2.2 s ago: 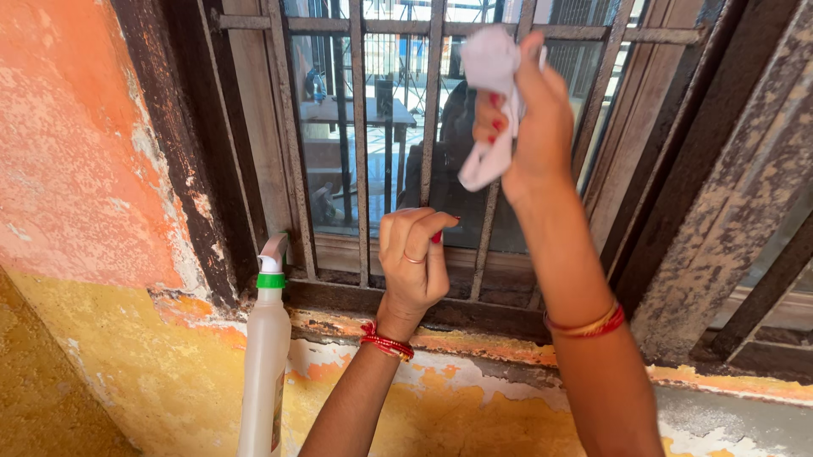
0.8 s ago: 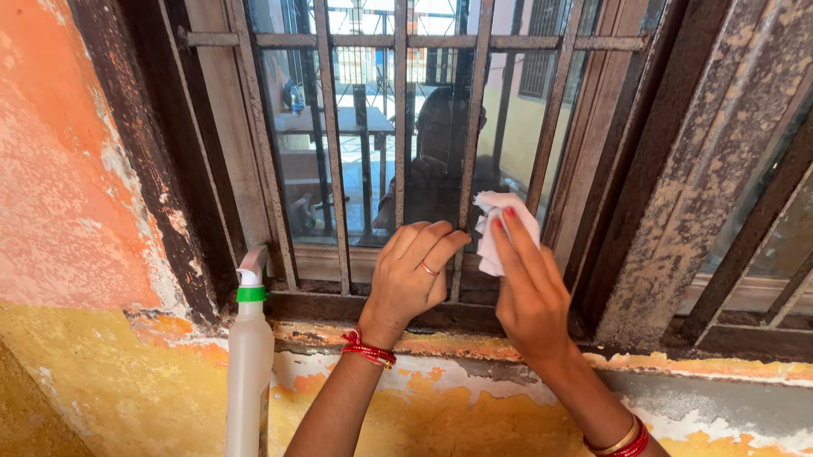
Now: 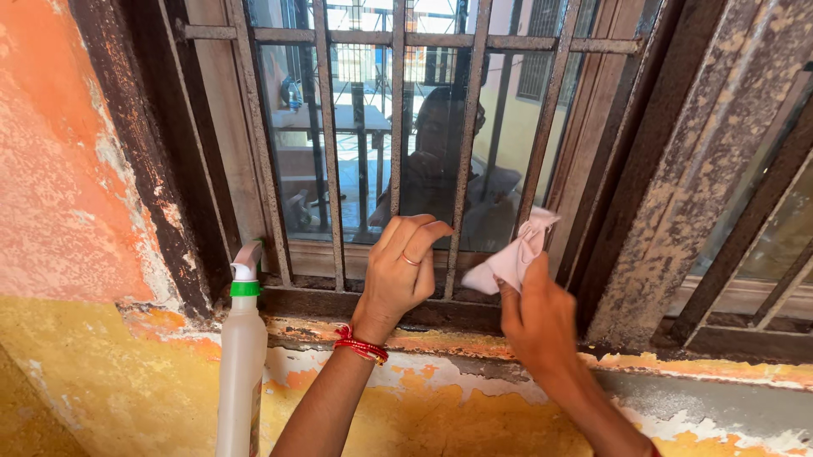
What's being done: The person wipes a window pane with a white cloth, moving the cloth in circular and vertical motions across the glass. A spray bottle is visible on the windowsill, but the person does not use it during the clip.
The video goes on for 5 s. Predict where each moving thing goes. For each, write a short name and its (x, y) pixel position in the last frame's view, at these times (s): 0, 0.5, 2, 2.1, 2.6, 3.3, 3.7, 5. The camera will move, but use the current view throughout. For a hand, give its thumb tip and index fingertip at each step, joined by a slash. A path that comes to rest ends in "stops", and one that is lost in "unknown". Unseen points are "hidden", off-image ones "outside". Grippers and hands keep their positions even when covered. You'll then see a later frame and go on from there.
white cloth: (513, 256) (466, 286) (408, 146) (411, 97) (490, 195) (446, 232) (479, 199) (392, 189)
left hand: (427, 238)/(444, 228) (421, 236)/(436, 227) (409, 158)/(400, 130) (414, 96)/(406, 63) (475, 265)/(509, 222) (450, 279)/(471, 219) (492, 271)/(527, 209) (367, 180)/(375, 165)
right hand: (508, 278)/(522, 257) (485, 325)/(467, 295) (474, 211)/(463, 201) (470, 211)/(467, 208) (474, 217)/(475, 209) (478, 226)/(484, 207) (454, 242)/(445, 217) (383, 218)/(407, 152)

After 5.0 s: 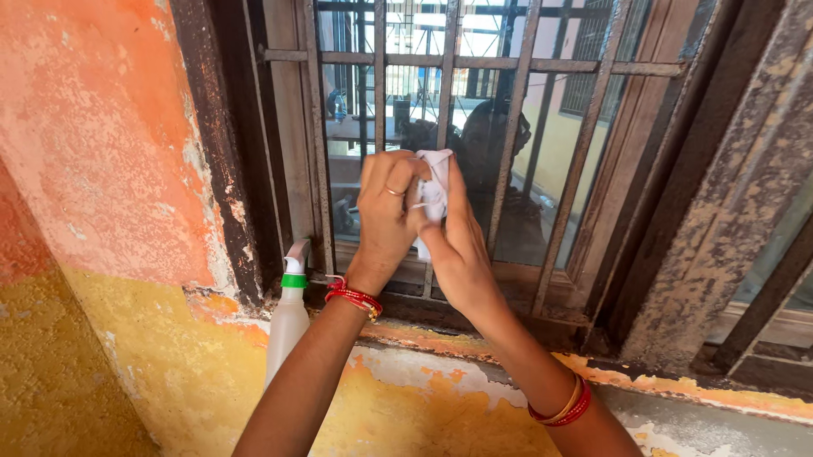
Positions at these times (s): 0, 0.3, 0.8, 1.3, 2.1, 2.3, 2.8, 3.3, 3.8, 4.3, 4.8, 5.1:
white cloth: (433, 193) (431, 142) (421, 243) (422, 130) (394, 86) (397, 144) (390, 157) (401, 149) (404, 148) (388, 136) (396, 104) (387, 130)
left hand: (411, 184)/(420, 171) (396, 177)/(419, 146) (393, 182)/(417, 155) (389, 181)/(405, 140) (375, 184)/(336, 132) (377, 191)/(355, 130) (386, 193)/(371, 127) (386, 185)/(378, 133) (379, 199)/(373, 144) (368, 186)/(350, 142) (338, 163)/(341, 124) (322, 171)/(324, 137)
right hand: (423, 219)/(449, 161) (449, 104)/(431, 103) (424, 221)/(426, 211) (430, 108)/(434, 111) (371, 151)/(345, 119) (383, 214)/(363, 187) (386, 207)/(378, 194) (400, 202)/(394, 199) (381, 191)/(386, 197) (391, 144)/(364, 140) (408, 132)/(374, 114) (382, 151)/(357, 143)

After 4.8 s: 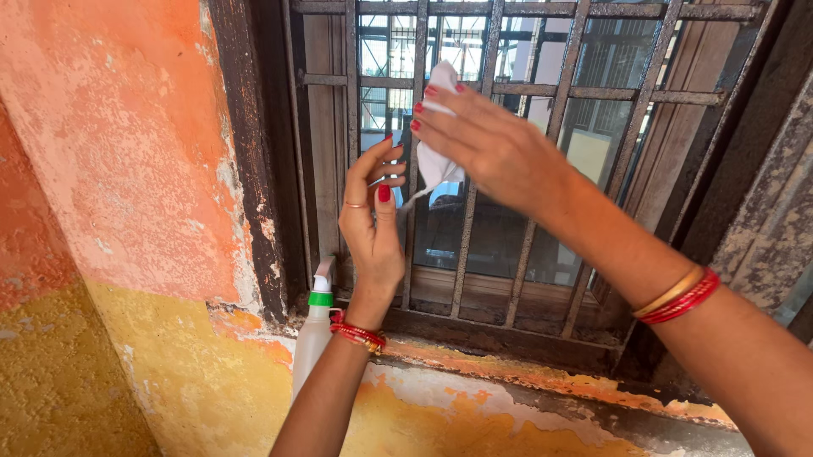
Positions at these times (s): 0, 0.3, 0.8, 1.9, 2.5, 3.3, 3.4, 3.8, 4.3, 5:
white cloth: (438, 127) (428, 151) (417, 136) (418, 108) (424, 229) (438, 239) (441, 198) (425, 179) (410, 249) (490, 139)
left hand: (384, 185)/(385, 146) (366, 192)/(367, 158) (361, 201)/(362, 173) (443, 202)/(447, 141) (408, 275)/(439, 227) (427, 278)/(433, 246) (425, 242)/(432, 211) (421, 224)/(407, 175) (402, 292)/(402, 260) (467, 188)/(479, 141)
right hand: (447, 154)/(416, 136) (422, 172)/(399, 165) (426, 163)/(407, 152) (461, 164)/(429, 131) (475, 165)/(454, 161) (483, 165)/(458, 166) (482, 168)/(458, 167) (458, 183)/(434, 168) (426, 285)/(408, 258) (476, 200)/(485, 150)

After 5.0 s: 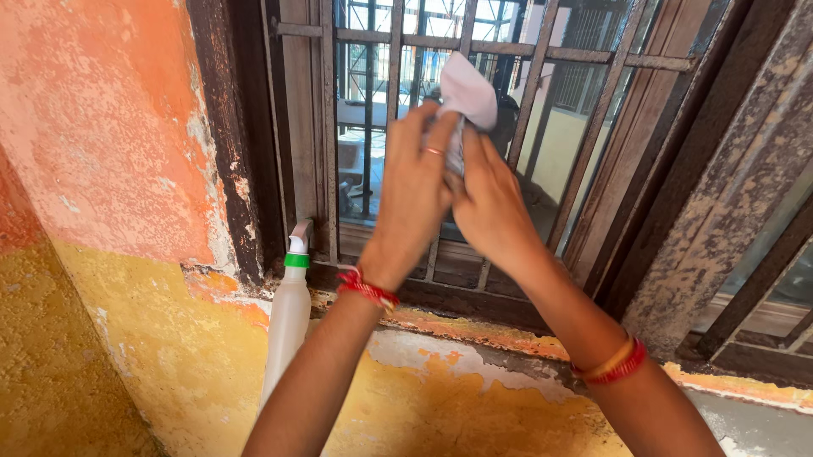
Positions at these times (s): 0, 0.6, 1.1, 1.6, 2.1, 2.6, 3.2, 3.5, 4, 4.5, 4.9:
white cloth: (464, 104) (436, 214) (538, 166) (519, 89) (505, 202) (512, 190) (583, 126) (554, 233) (593, 119) (537, 143) (499, 235)
left hand: (440, 155)/(453, 105) (424, 275)/(417, 240) (479, 251)/(498, 204) (476, 199)/(505, 156) (477, 192)/(505, 161) (478, 192)/(504, 159) (486, 201)/(525, 173) (486, 201)/(523, 173) (483, 202)/(519, 176) (471, 196)/(497, 168) (472, 192)/(494, 176)
right hand: (449, 167)/(459, 116) (428, 232)/(442, 221) (525, 209)/(542, 193) (528, 92)/(520, 78) (500, 209)/(513, 177) (506, 207)/(516, 192) (595, 84)/(585, 80) (562, 207)/(549, 201) (582, 122)/(602, 94) (526, 161)/(538, 133) (489, 251)/(509, 210)

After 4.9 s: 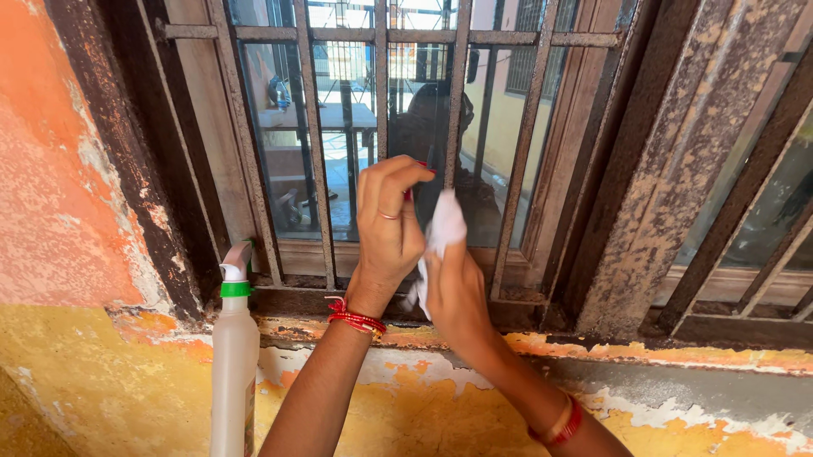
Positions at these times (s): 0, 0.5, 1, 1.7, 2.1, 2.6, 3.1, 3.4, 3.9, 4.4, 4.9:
white cloth: (442, 235) (448, 282) (456, 297) (190, 120) (262, 143) (290, 280) (291, 274) (296, 316) (342, 305) (350, 269) (364, 186)
left hand: (405, 192)/(424, 173) (422, 213)/(450, 197) (431, 240)/(443, 201) (214, 153)/(150, 90) (240, 151)/(241, 119) (280, 314)/(277, 249) (303, 279)/(311, 230) (320, 339)/(315, 277) (347, 337)/(363, 294) (356, 292)/(337, 255) (359, 205)/(334, 179)
right hand: (434, 252)/(450, 206) (472, 326)/(470, 302) (456, 303)/(445, 272) (405, 215)/(389, 191) (408, 221)/(387, 198) (406, 219)/(385, 202) (406, 220)/(387, 207) (410, 223)/(389, 206) (406, 224)/(391, 210) (375, 277)/(363, 241) (380, 195)/(401, 140)

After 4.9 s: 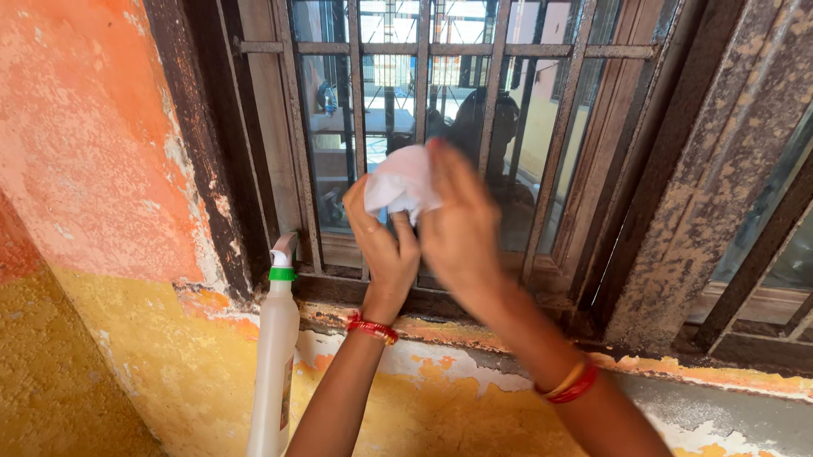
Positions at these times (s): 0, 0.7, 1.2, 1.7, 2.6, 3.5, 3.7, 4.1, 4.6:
white cloth: (404, 184) (413, 157) (412, 287) (507, 196) (461, 225) (482, 272) (477, 267) (476, 287) (543, 154)
left hand: (399, 201)/(378, 176) (374, 214)/(368, 193) (387, 219)/(404, 205) (428, 236)/(442, 215) (435, 235)/(451, 217) (428, 233)/(439, 226) (433, 237)/(445, 229) (449, 248)/(464, 237) (450, 244)/(469, 231)
right hand: (419, 193)/(441, 144) (399, 163)/(398, 191) (435, 307)/(434, 277) (536, 202)/(531, 165) (464, 214)/(461, 217) (450, 292)/(434, 276) (468, 296)/(444, 277) (487, 307)/(477, 278) (527, 150)/(546, 125)

